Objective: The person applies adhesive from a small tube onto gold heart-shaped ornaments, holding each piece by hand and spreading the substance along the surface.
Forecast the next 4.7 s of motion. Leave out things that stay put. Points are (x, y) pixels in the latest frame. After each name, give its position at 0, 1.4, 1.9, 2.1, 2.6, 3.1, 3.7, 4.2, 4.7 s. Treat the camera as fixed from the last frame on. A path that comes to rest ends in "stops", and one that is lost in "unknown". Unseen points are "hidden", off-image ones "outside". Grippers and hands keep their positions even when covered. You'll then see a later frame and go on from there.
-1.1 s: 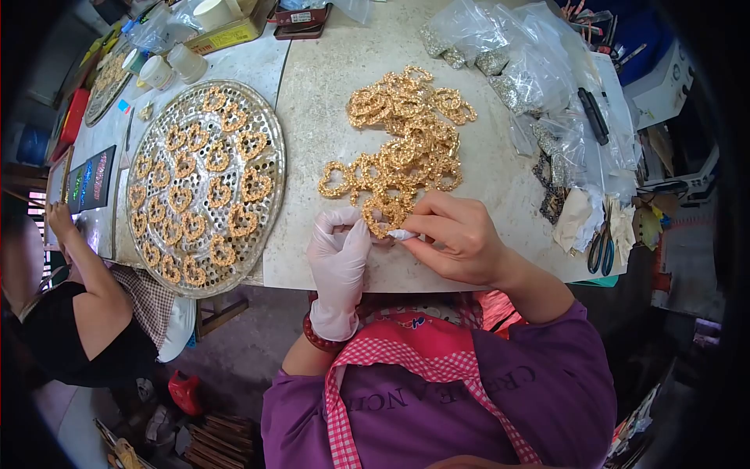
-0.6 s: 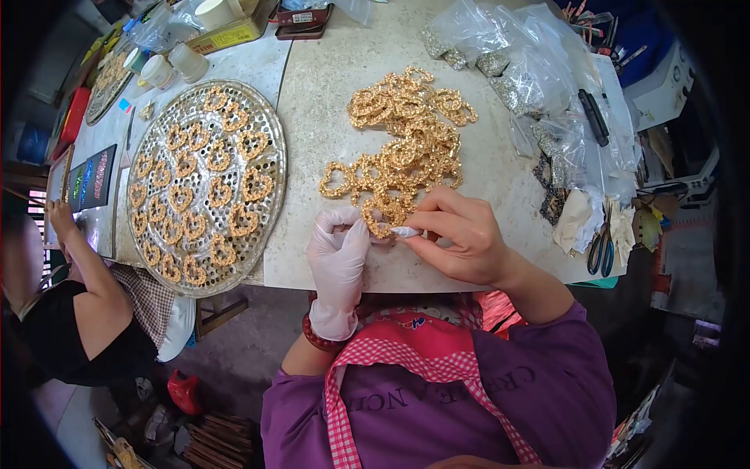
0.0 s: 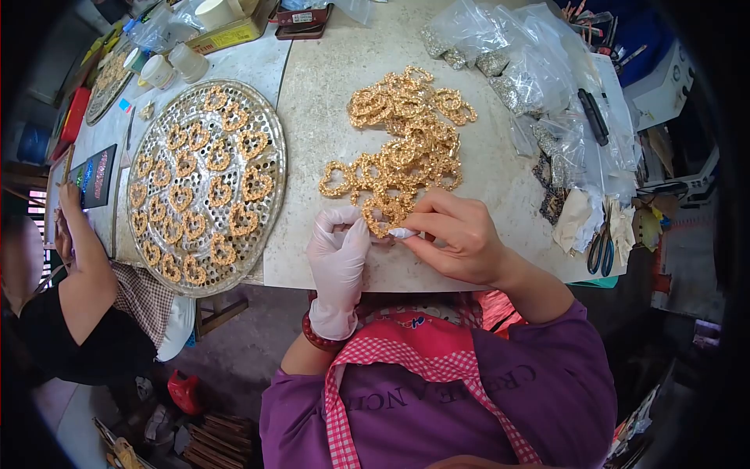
small white adhesive tube: (403, 233) hidden (400, 238) (400, 237) (401, 237) (404, 233) (407, 232) (403, 235) (419, 214)

